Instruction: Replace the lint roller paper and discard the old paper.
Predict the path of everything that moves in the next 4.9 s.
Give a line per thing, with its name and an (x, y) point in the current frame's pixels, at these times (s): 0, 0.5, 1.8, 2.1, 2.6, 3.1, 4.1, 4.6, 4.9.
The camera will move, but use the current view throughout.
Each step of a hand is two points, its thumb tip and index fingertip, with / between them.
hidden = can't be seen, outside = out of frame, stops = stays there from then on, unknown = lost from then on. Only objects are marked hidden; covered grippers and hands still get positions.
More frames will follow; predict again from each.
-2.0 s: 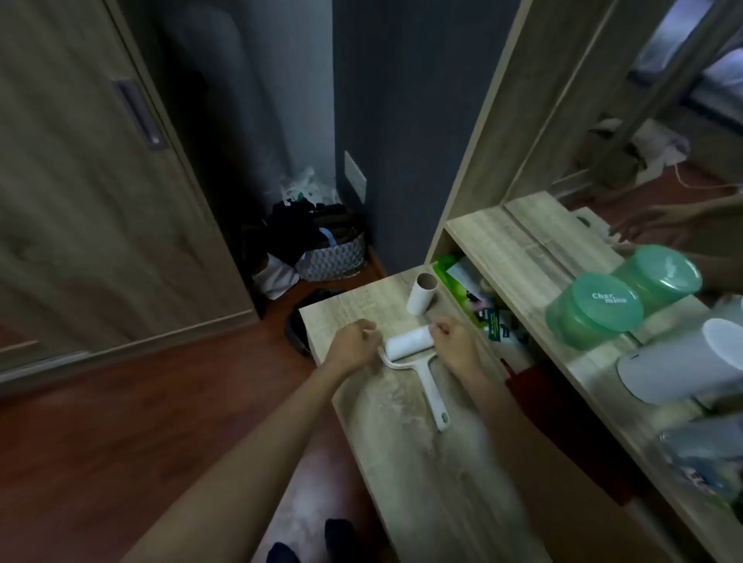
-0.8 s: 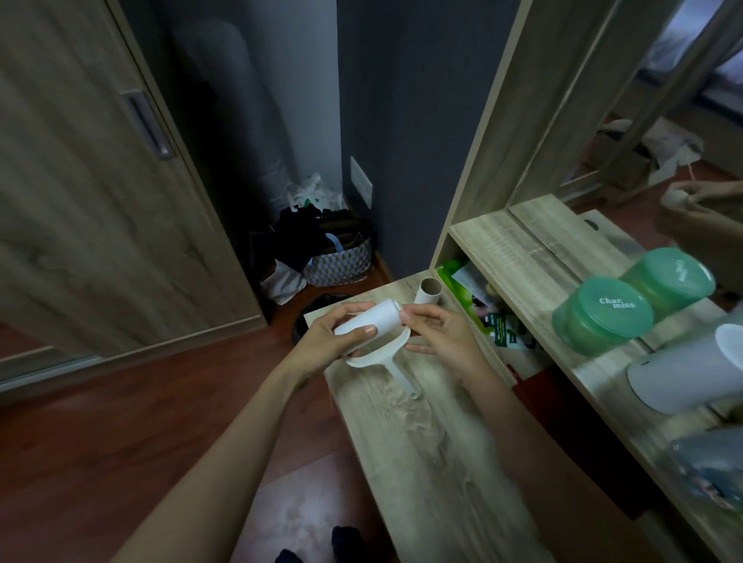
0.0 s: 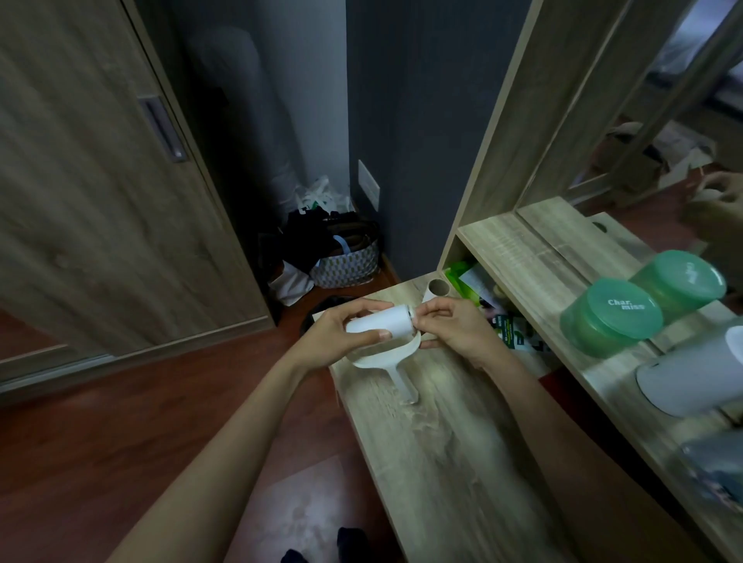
white lint roller handle: (392, 364) (392, 363) (368, 376) (400, 382) (422, 418) (415, 430) (448, 375) stops
white lint paper roll: (381, 325) (387, 318) (365, 307) (360, 307) (382, 362) (383, 367) (358, 340) (371, 336) (380, 333)
round white end cap: hidden hidden hidden hidden hidden hidden hidden (365, 376) (388, 459)
left hand: (390, 334)/(394, 308) (400, 333)/(404, 293) (384, 316)/(381, 276) (374, 312)/(370, 284) (390, 347)/(384, 338) (389, 350)/(384, 347) (357, 323)/(369, 332) (371, 324)/(376, 316) (377, 325)/(367, 298)
right hand: (412, 323)/(413, 317) (414, 316)/(410, 310) (399, 329)/(400, 330) (412, 322)/(414, 327) (455, 358)/(452, 358) (415, 426)/(423, 411) (460, 399)/(452, 384) (425, 344)/(418, 342) (412, 350)/(403, 359)

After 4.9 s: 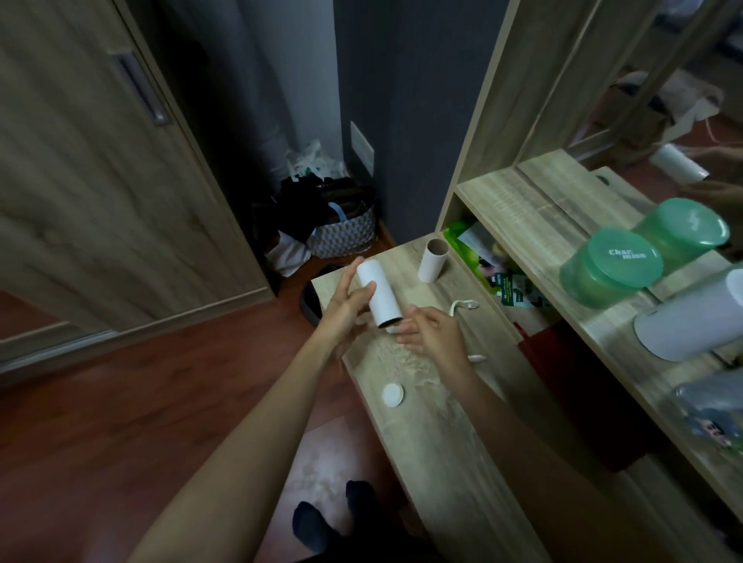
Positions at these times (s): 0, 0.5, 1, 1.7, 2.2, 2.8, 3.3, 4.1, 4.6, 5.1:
white lint paper roll: (380, 293) (380, 315) (394, 308) (420, 312) (429, 313) (432, 311) (429, 301) (335, 270) (292, 252) (318, 278)
round white end cap: (392, 396) (392, 396) (392, 396) (392, 396) (392, 396) (395, 407) (365, 329) stops
round white end cap: hidden (359, 299) (366, 319) (373, 355) (391, 347) stops
left hand: (377, 285)/(365, 259) (372, 307)/(362, 299) (367, 316)/(372, 308) (373, 350)/(372, 355) (397, 383)/(393, 356) (396, 422)/(400, 397) (371, 338)/(359, 323) (312, 273)/(315, 263) (275, 254)/(278, 251) (307, 278)/(305, 280)
right hand: (412, 309)/(403, 318) (402, 324)/(398, 325) (409, 303)/(421, 281) (439, 308)/(446, 300) (448, 309)/(455, 303) (451, 309)/(457, 303) (443, 299)/(446, 295) (366, 260)/(363, 256) (353, 264)/(359, 249) (360, 262)/(364, 251)

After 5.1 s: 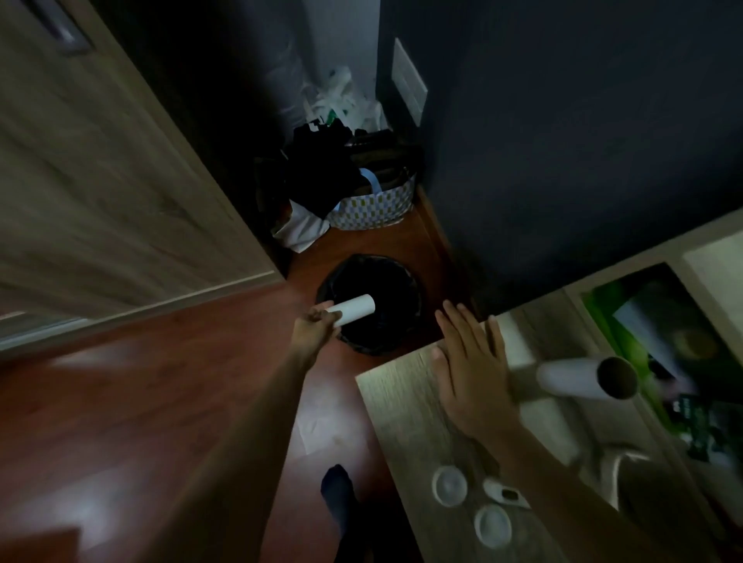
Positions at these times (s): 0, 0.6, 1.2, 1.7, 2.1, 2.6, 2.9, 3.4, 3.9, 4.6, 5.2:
white lint paper roll: (352, 310) (369, 315) (369, 315) hidden hidden hidden hidden hidden hidden hidden hidden
white lint paper roll: (586, 378) (586, 378) (586, 378) (586, 378) (581, 387) (579, 480) (566, 502) (544, 485) (487, 469) (447, 490) (464, 486)
round white end cap: (449, 485) (449, 485) (449, 485) (449, 485) (449, 477) (457, 444) (486, 458) (484, 468) hidden hidden hidden
round white end cap: (492, 526) (492, 526) (492, 526) (492, 526) (492, 526) (492, 526) (492, 526) (492, 526) (492, 526) (493, 519) (542, 473)
left hand: (337, 316)/(333, 314) (339, 301)/(341, 295) (352, 379)/(363, 357) (457, 518)/(451, 442) (456, 507)/(450, 461) (473, 460)/(466, 440) (482, 459)/(497, 440) (484, 481)/(493, 442) (453, 491)/(449, 444) (414, 507)/(415, 476) (426, 512)/(425, 467)
right hand: (438, 345)/(441, 315) (441, 342)/(439, 314) (450, 359)/(438, 332) (575, 389)/(607, 333) (602, 405)/(608, 364) (628, 517)/(657, 481) (607, 539)/(650, 515) (601, 555)/(620, 509) (583, 535)/(587, 483) (485, 548)/(506, 516) (547, 505)/(522, 474)

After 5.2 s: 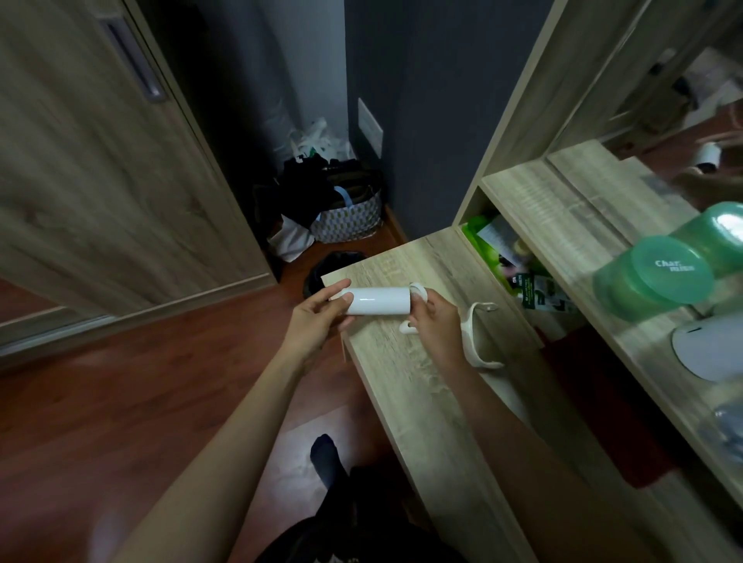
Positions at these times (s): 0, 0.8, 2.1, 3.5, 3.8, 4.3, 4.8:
white lint paper roll: (376, 302) (381, 291) (378, 287) (383, 290) (383, 292) (391, 317) (378, 311)
round white end cap: (418, 293) (415, 283) (410, 277) (417, 278) (415, 280) hidden hidden
left hand: (349, 296)/(351, 283) (355, 290)/(351, 278) (351, 291)/(351, 283) (360, 295)/(358, 287) (363, 297)/(359, 289) (396, 336)/(391, 274) (382, 330)/(371, 275)
right hand: (414, 296)/(406, 291) (417, 286)/(414, 270) (414, 280)/(413, 273) (424, 282)/(419, 272) (424, 284)/(416, 275) (408, 287)/(413, 285) (442, 307)/(466, 314)

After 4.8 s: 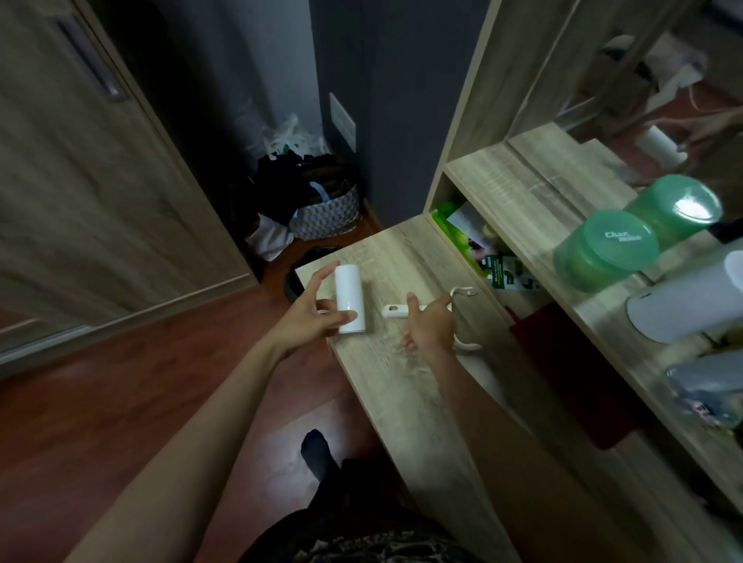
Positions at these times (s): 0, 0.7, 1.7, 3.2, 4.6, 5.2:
white lint roller handle: (437, 310) (430, 316) (403, 291) (393, 290) (386, 308) (380, 293)
white lint paper roll: (349, 298) (345, 301) (344, 259) (356, 283) (356, 297) (352, 282)
left hand: (355, 316)/(341, 264) (351, 318)/(335, 266) (346, 259)/(329, 238) (360, 291)/(344, 255) (368, 304)/(348, 262) (354, 291)/(346, 272)
right hand: (414, 292)/(438, 297) (420, 306)/(430, 311) (395, 269)/(394, 281) (391, 254)/(400, 230) (386, 267)/(382, 274) (380, 264)/(376, 301)

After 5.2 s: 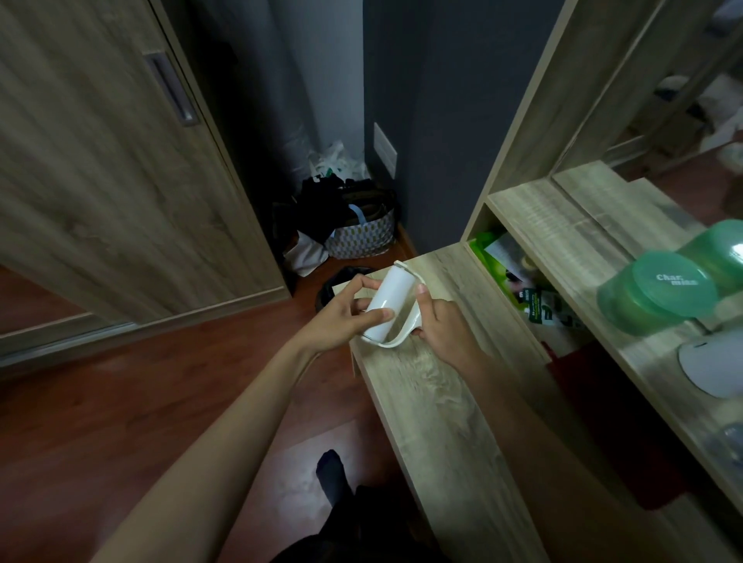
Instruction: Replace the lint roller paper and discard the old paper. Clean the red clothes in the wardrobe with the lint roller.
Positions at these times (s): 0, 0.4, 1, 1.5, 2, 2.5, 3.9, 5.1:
white lint roller handle: (417, 317) (420, 318) (416, 325) (412, 324) (404, 304) (412, 303) (230, 134) (173, 79)
white lint paper roll: (389, 303) (388, 302) (387, 304) (387, 295) (397, 267) (406, 267) (223, 101) (164, 50)
wooden sliding wardrobe door: (128, 166) (128, 166) (128, 166) (128, 166) (128, 166) (128, 166) (128, 166) outside
left hand: (391, 313)/(385, 293) (388, 313)/(386, 288) (386, 323)/(385, 287) (386, 311)/(388, 277) (394, 268)/(398, 252) (389, 250)/(394, 253) (160, 126)/(124, 91) (137, 94)/(69, 47)
right hand: (418, 289)/(410, 324) (425, 291)/(422, 331) (426, 298)/(418, 330) (424, 297)/(407, 330) (401, 314)/(382, 319) (394, 309)/(406, 328) (214, 145)/(222, 155) (162, 92)/(167, 98)

